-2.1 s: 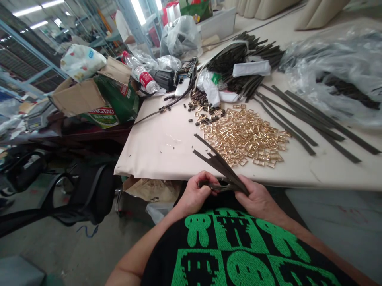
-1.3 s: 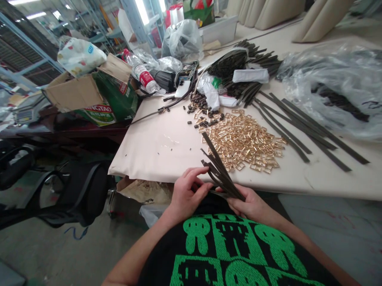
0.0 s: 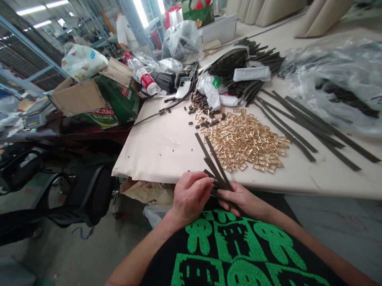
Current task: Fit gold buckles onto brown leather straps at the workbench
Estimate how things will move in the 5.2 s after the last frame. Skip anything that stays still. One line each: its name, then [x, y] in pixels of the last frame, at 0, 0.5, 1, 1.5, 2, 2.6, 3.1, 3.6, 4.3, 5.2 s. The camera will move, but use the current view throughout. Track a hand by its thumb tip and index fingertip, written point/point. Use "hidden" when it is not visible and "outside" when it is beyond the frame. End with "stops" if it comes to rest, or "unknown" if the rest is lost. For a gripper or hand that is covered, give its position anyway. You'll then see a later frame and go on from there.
bundle of brown leather straps: [221, 183] [214, 185] [213, 185] [220, 187] [214, 186] [217, 186] [222, 183] [225, 181] [229, 180] [232, 178]
left hand: [207, 184]/[212, 178] [212, 187]/[213, 189] [207, 188]/[210, 192] [179, 169]/[181, 169] [207, 172]/[204, 178] [208, 174]/[206, 175] [200, 167]/[202, 165] [211, 182]/[214, 178] [221, 196]/[223, 197] [228, 203]/[227, 200]
right hand: [217, 190]/[213, 191] [214, 198]/[206, 189] [214, 198]/[215, 202] [220, 201]/[212, 200] [218, 205]/[213, 208] [222, 202]/[215, 208] [221, 196]/[216, 200] [220, 193]/[214, 194] [224, 186]/[213, 182] [230, 187]/[218, 183]

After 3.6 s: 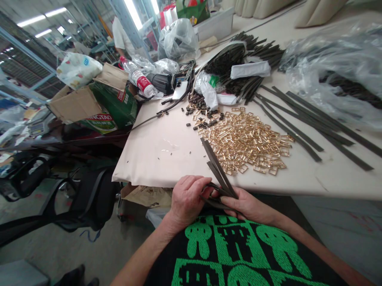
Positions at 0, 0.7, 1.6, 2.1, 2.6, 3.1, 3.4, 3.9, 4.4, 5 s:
bundle of brown leather straps: [223, 186] [228, 185] [230, 183] [226, 186] [225, 184] [224, 184] [223, 186] [221, 187] [231, 186] [239, 182]
brown leather strap: hidden hidden hidden hidden hidden hidden hidden [211, 192] [184, 166] [170, 193]
left hand: [209, 187]/[212, 183] [219, 202]/[221, 204] [226, 210]/[225, 207] [206, 186]/[205, 185] [199, 174]/[210, 178] [217, 184]/[216, 186] [212, 180]/[210, 181] [213, 180]/[213, 180] [140, 144]/[141, 148] [169, 161]/[174, 164]
right hand: [218, 198]/[213, 199] [222, 191]/[212, 185] [228, 191]/[217, 187] [220, 192]/[230, 204] [221, 193]/[219, 195] [223, 192]/[225, 198] [219, 191]/[232, 205] [214, 196]/[215, 199] [230, 196]/[217, 192] [248, 193]/[225, 184]

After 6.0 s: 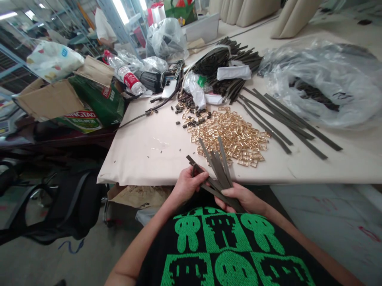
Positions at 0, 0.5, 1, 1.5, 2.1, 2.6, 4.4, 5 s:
bundle of brown leather straps: [223, 181] [222, 186] [220, 186] [218, 187] [219, 181] [225, 179] [315, 170] [340, 158]
left hand: [210, 172]/[205, 176] [198, 184]/[205, 190] [213, 181]/[209, 187] [217, 187]/[209, 195] [184, 169]/[183, 178] [189, 173]/[189, 183] [255, 69]/[243, 72] [292, 152]/[320, 186]
right hand: [221, 192]/[210, 190] [215, 185]/[212, 189] [214, 184]/[213, 201] [211, 182]/[212, 199] [215, 194]/[206, 191] [220, 190]/[209, 186] [307, 168]/[285, 165] outside/[371, 127]

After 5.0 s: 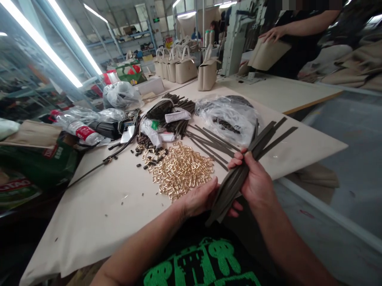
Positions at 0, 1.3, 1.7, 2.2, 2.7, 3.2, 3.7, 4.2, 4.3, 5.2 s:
bundle of brown leather straps: [239, 174] [212, 196] [211, 199] [212, 199] [233, 238] [205, 235] [200, 209] [213, 207] [211, 206] [210, 207]
left hand: [217, 176]/[241, 197] [204, 206]/[206, 211] [198, 217]/[198, 226] [217, 233]/[213, 222] [197, 236]/[204, 238] [203, 240]/[202, 236] [191, 205]/[187, 207] [186, 206]/[185, 212] [186, 205]/[186, 213] [197, 208]/[197, 222]
right hand: [246, 152]/[244, 151] [211, 188]/[203, 192] [214, 185]/[207, 190] [211, 189]/[205, 190] [292, 198]/[281, 177] [206, 256]/[196, 242] [205, 220]/[200, 231] [201, 221]/[197, 219] [200, 223]/[197, 220] [203, 225]/[200, 230]

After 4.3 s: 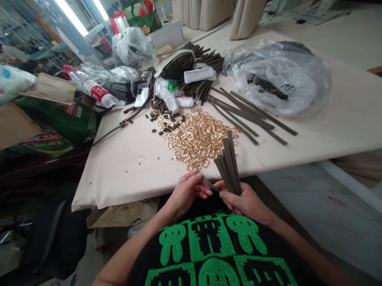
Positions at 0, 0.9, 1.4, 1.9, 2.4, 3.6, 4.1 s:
bundle of brown leather straps: [232, 178] [230, 179] [235, 179] [238, 180] [234, 179] [264, 187] [289, 111]
brown leather strap: [214, 188] [220, 191] [219, 189] [218, 190] [216, 188] [230, 177] [210, 80]
left hand: [204, 173]/[202, 180] [215, 178]/[213, 190] [217, 187]/[212, 186] [214, 181]/[213, 187] [210, 183]/[211, 187] [206, 144]/[202, 152] [214, 88]/[212, 79]
right hand: [218, 192]/[213, 188] [221, 194]/[216, 197] [221, 190]/[212, 185] [221, 190]/[214, 186] [221, 187]/[213, 185] [244, 189]/[236, 187] [274, 115]/[272, 121]

